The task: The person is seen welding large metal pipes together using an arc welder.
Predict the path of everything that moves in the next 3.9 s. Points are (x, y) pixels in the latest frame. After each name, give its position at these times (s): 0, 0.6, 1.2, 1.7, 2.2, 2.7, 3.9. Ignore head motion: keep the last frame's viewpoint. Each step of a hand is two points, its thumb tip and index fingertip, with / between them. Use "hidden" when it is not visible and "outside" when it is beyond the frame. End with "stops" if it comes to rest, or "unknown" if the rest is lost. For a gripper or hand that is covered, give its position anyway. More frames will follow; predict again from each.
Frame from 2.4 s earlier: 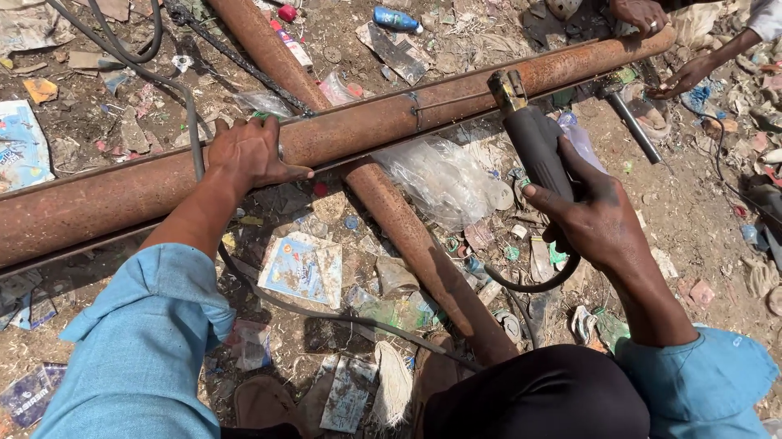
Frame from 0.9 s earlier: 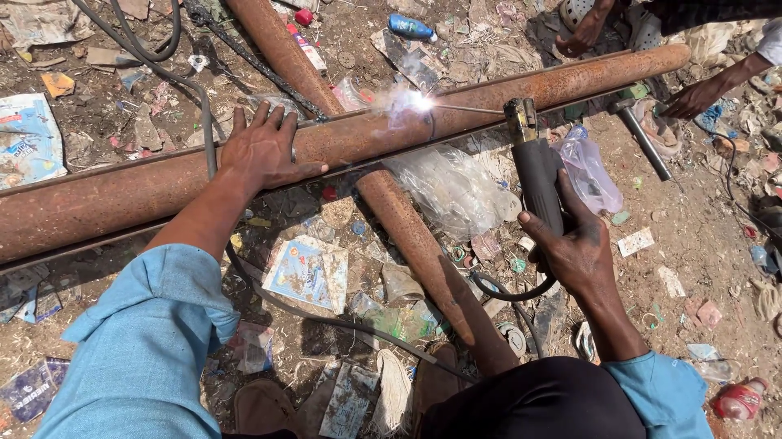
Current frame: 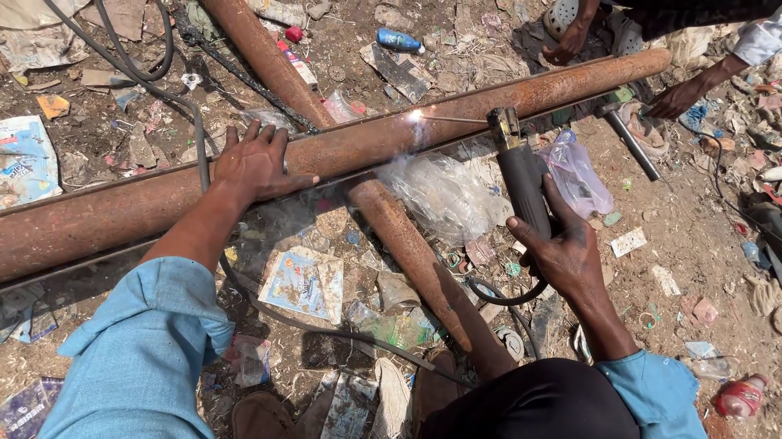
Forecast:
black welding electrode holder: (520, 178) (520, 182) (515, 186) (517, 191) (516, 196) (516, 200) (513, 210)
right hand: (511, 225)/(547, 177) (509, 228)/(546, 178) (505, 232)/(543, 184) (503, 235)/(543, 191) (503, 240)/(541, 199) (501, 243)/(537, 203) (494, 251)/(532, 214)

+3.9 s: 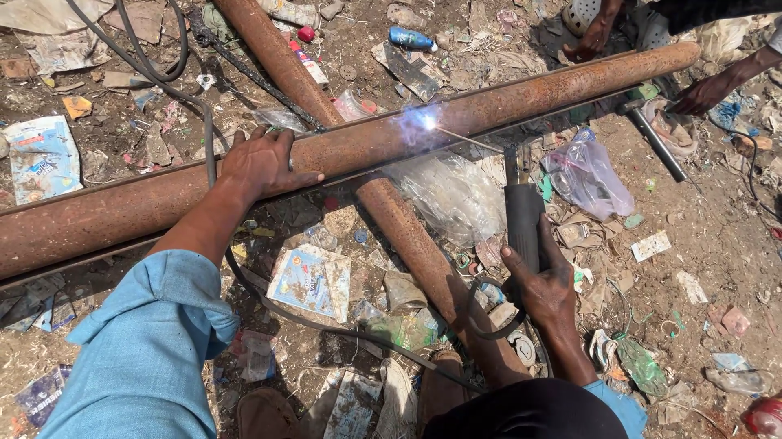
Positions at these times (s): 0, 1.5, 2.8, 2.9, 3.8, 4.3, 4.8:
black welding electrode holder: (523, 212) (518, 215) (556, 259) (557, 276) (545, 277) (555, 251) (524, 165)
right hand: (503, 254)/(543, 216) (501, 257)/(539, 220) (523, 295)/(547, 275) (524, 309)/(536, 300) (515, 312)/(526, 301) (528, 293)/(552, 273) (512, 217)/(550, 168)

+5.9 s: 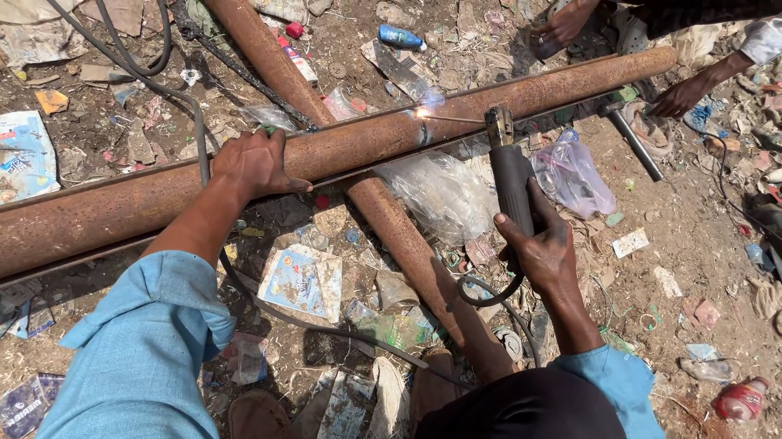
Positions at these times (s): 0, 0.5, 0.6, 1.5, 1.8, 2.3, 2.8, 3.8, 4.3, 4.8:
black welding electrode holder: (511, 177) (508, 179) (509, 180) (508, 185) (506, 187) (506, 190) (505, 193) (504, 209) (500, 205) (498, 204)
right hand: (496, 220)/(530, 179) (497, 223)/(530, 182) (497, 222)/(530, 182) (494, 228)/(527, 189) (494, 230)/(527, 194) (493, 232)/(526, 196) (493, 234)/(525, 198) (494, 248)/(530, 213) (487, 245)/(521, 209) (486, 244)/(518, 210)

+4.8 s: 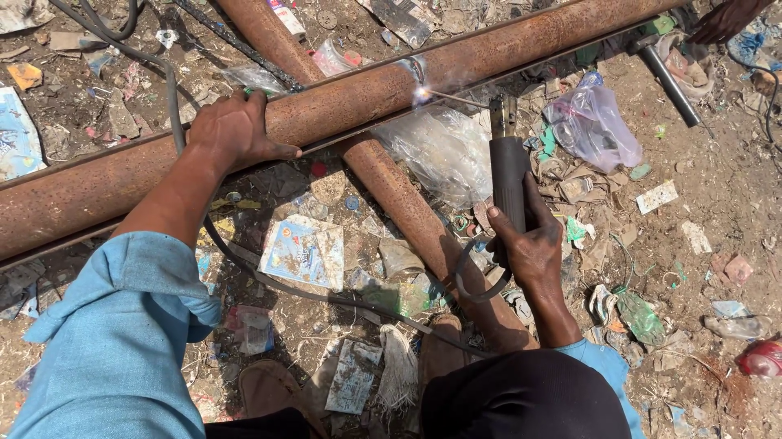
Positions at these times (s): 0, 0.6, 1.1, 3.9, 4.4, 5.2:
black welding electrode holder: (507, 169) (504, 168) (503, 166) (618, 281) stops
long rusty pipe with weld seam: (335, 105) (332, 106) (334, 110) hidden (372, 106) (294, 143)
right hand: (491, 214)/(527, 175) (489, 211)/(525, 172) (487, 209)/(524, 171) (511, 372)/(508, 363) (772, 101)/(756, 114) (597, 78)/(601, 79)

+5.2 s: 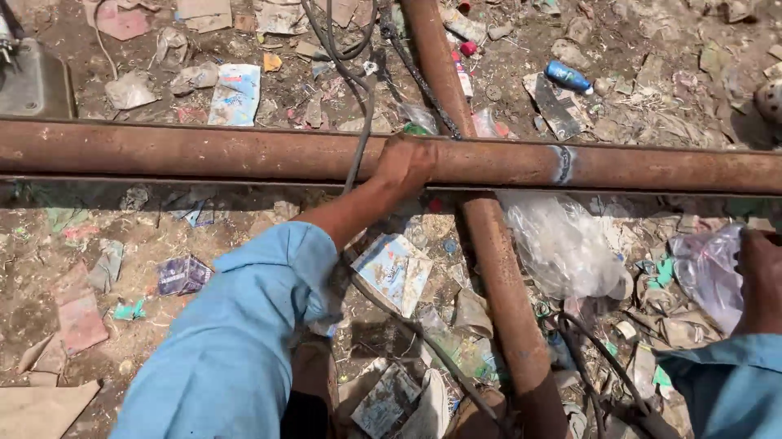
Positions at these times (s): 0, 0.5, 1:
long rusty pipe with weld seam: (391, 159) (457, 148) (449, 152)
left hand: (415, 166)/(415, 156) (401, 175)/(407, 121) (400, 180)/(403, 125)
right hand: (704, 185)/(709, 189) outside outside

